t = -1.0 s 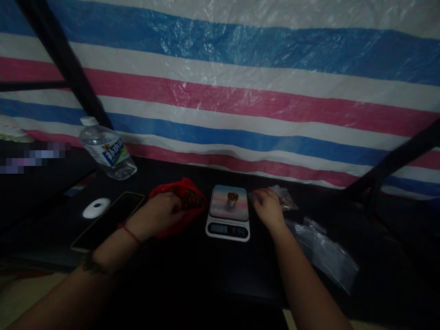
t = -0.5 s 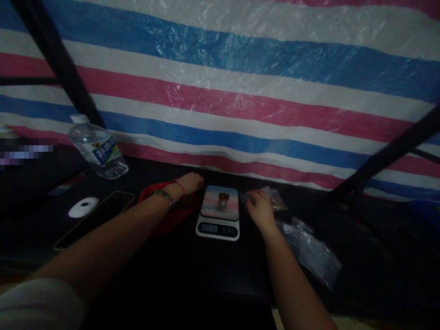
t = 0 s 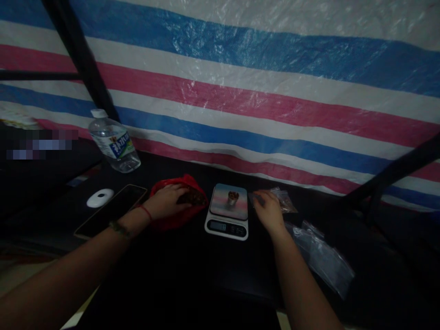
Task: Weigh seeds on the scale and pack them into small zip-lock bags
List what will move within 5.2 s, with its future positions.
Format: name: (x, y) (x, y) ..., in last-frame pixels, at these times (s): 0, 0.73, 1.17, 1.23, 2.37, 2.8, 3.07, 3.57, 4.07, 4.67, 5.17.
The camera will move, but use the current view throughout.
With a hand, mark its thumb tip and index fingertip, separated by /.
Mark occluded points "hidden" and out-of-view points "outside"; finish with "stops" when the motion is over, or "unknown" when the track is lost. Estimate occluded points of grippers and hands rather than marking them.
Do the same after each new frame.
small clear plastic cup: (232, 199) (232, 199) (232, 199) (232, 199) (233, 198) (215, 190) (190, 187) (191, 190) stops
left hand: (190, 205)/(191, 194) (209, 194)/(207, 188) (201, 188)/(203, 189) (201, 188)/(203, 188) (200, 194)/(203, 193) (192, 182)/(198, 182) (182, 175)/(186, 174) (189, 186)/(194, 185) (190, 179)/(199, 175) (186, 180)/(193, 178) (184, 179)/(192, 176)
right hand: (255, 198)/(253, 194) (253, 198)/(250, 195) (253, 199)/(250, 195) (253, 199)/(250, 195) (232, 204)/(234, 192) (211, 194)/(211, 184) (187, 190)/(189, 182) (186, 191)/(188, 184) (187, 191)/(192, 182) stops

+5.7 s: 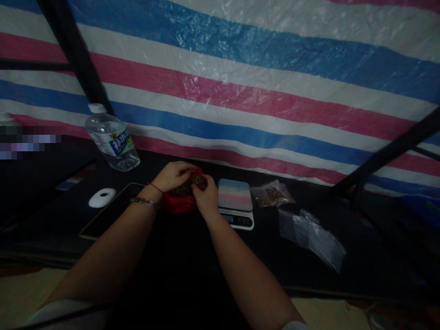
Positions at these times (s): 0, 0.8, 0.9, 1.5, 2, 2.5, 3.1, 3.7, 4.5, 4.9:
small clear plastic cup: (199, 183) (247, 188) (245, 190) stops
left hand: (191, 173)/(197, 169) (198, 182)/(199, 182) (200, 183)/(199, 181) (206, 189)/(204, 183) (201, 200)/(204, 184) (209, 193)/(207, 185) (210, 188)/(205, 187) (211, 192)/(206, 187) (199, 184)/(199, 185) (203, 187)/(199, 186)
right hand: (194, 186)/(199, 176) (242, 190)/(244, 182) (242, 192)/(245, 182) (254, 187)/(257, 176) (254, 187)/(256, 177) (254, 187)/(255, 177) (254, 187)/(254, 180) (254, 187)/(253, 180) (255, 187)/(252, 182) (254, 187)/(251, 183)

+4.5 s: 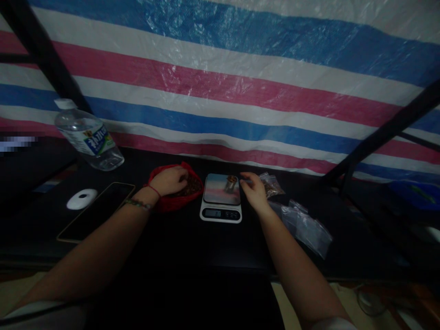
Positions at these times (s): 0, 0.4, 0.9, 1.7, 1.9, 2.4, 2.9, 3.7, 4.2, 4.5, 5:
left hand: (186, 181)/(186, 181) (190, 183)/(186, 183) (193, 192)/(192, 183) (190, 178)/(187, 178) (192, 178)/(188, 180) (191, 177)/(182, 183) (214, 159)/(213, 168) (221, 161)/(221, 171) (219, 162)/(220, 167) (216, 155)/(216, 162) (197, 149)/(193, 161)

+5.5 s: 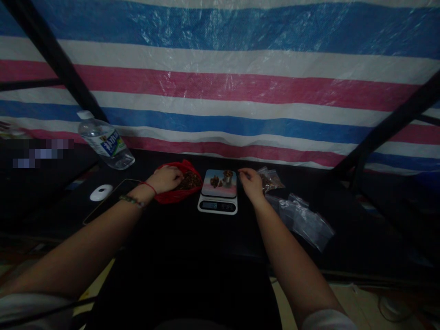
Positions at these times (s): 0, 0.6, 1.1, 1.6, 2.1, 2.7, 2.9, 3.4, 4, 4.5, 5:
small clear zip-lock bag: (278, 207) (278, 207) (278, 207) (278, 207) (278, 207) (278, 207) (278, 207) (278, 207) (268, 205) (219, 190) (202, 179)
left hand: (185, 178)/(182, 181) (212, 184)/(218, 183) (210, 181)/(212, 182) (188, 175)/(191, 176) (199, 173)/(203, 173) (205, 168)/(207, 167) (189, 169)/(191, 167) (190, 168)/(193, 166) (187, 179)/(189, 183) (190, 162)/(197, 168) (193, 178)/(196, 185)
right hand: (242, 173)/(237, 172) (242, 173)/(238, 172) (242, 173)/(237, 172) (242, 173)/(238, 172) (242, 173)/(238, 172) (242, 173)/(238, 172) (242, 174)/(237, 173) (248, 171)/(245, 169) (262, 211)/(263, 205) (230, 189)/(227, 190) (209, 174)/(208, 174)

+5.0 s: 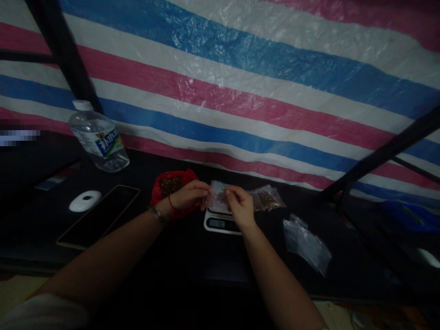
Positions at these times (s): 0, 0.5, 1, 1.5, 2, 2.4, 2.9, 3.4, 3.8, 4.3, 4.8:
small clear plastic cup: (236, 193) (236, 193) (236, 193) (236, 193) (236, 193) (236, 193) (238, 193) (232, 195) (229, 196) (227, 196) (243, 189)
small clear zip-lock bag: (220, 196) (220, 180) (216, 190) (215, 192) (216, 203) (213, 196) (214, 195) (217, 198) (216, 198) (215, 197) (206, 191)
left hand: (210, 194)/(209, 201) (208, 181)/(206, 187) (218, 197)/(213, 202) (218, 199)/(213, 203) (218, 213)/(227, 191) (219, 207)/(221, 182) (220, 202)/(218, 187) (225, 208)/(222, 192) (225, 209)/(222, 193) (223, 205)/(221, 191) (211, 199)/(211, 192)
right hand: (226, 191)/(223, 191) (224, 200)/(227, 185) (222, 195)/(218, 190) (220, 199)/(214, 194) (213, 205)/(211, 197) (249, 179)/(243, 177) (235, 196)/(237, 186) (228, 201)/(230, 184) (226, 202)/(228, 193) (227, 200)/(226, 187) (243, 194)/(240, 185)

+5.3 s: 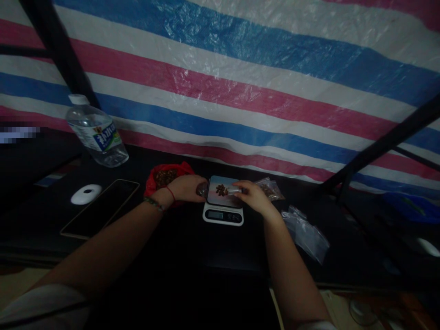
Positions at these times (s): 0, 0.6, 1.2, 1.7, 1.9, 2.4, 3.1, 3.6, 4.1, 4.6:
small clear plastic cup: (234, 190) (232, 191) (231, 191) (218, 191) (215, 189) (220, 189) (220, 183) (231, 185) (214, 184) (216, 187)
right hand: (236, 194)/(232, 185) (232, 196)/(228, 187) (231, 196)/(227, 187) (220, 196)/(215, 187) (216, 193)/(211, 185) (221, 190)/(217, 182) (225, 185)/(221, 174) (235, 186)/(229, 177) (219, 188)/(213, 180) (219, 189)/(213, 182)

